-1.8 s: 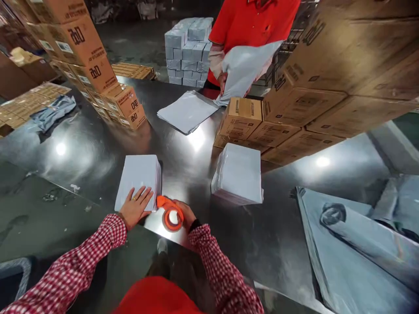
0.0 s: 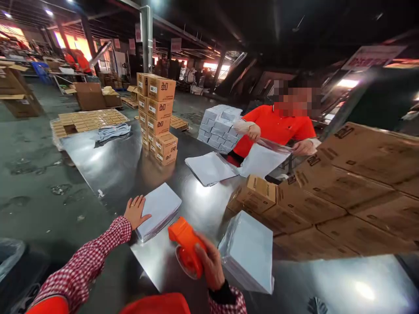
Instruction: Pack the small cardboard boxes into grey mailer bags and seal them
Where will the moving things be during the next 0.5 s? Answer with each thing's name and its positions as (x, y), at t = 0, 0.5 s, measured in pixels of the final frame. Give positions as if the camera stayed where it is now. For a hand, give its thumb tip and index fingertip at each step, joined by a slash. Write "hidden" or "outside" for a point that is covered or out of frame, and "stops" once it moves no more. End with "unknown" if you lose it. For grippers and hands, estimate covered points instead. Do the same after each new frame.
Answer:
orange tape dispenser: (187, 247) (167, 228)
box wrapped in grey mailer: (157, 210) (152, 201)
left hand: (151, 216)/(146, 204) (161, 203)/(155, 215)
right hand: (196, 247)/(189, 238) (172, 228)/(171, 222)

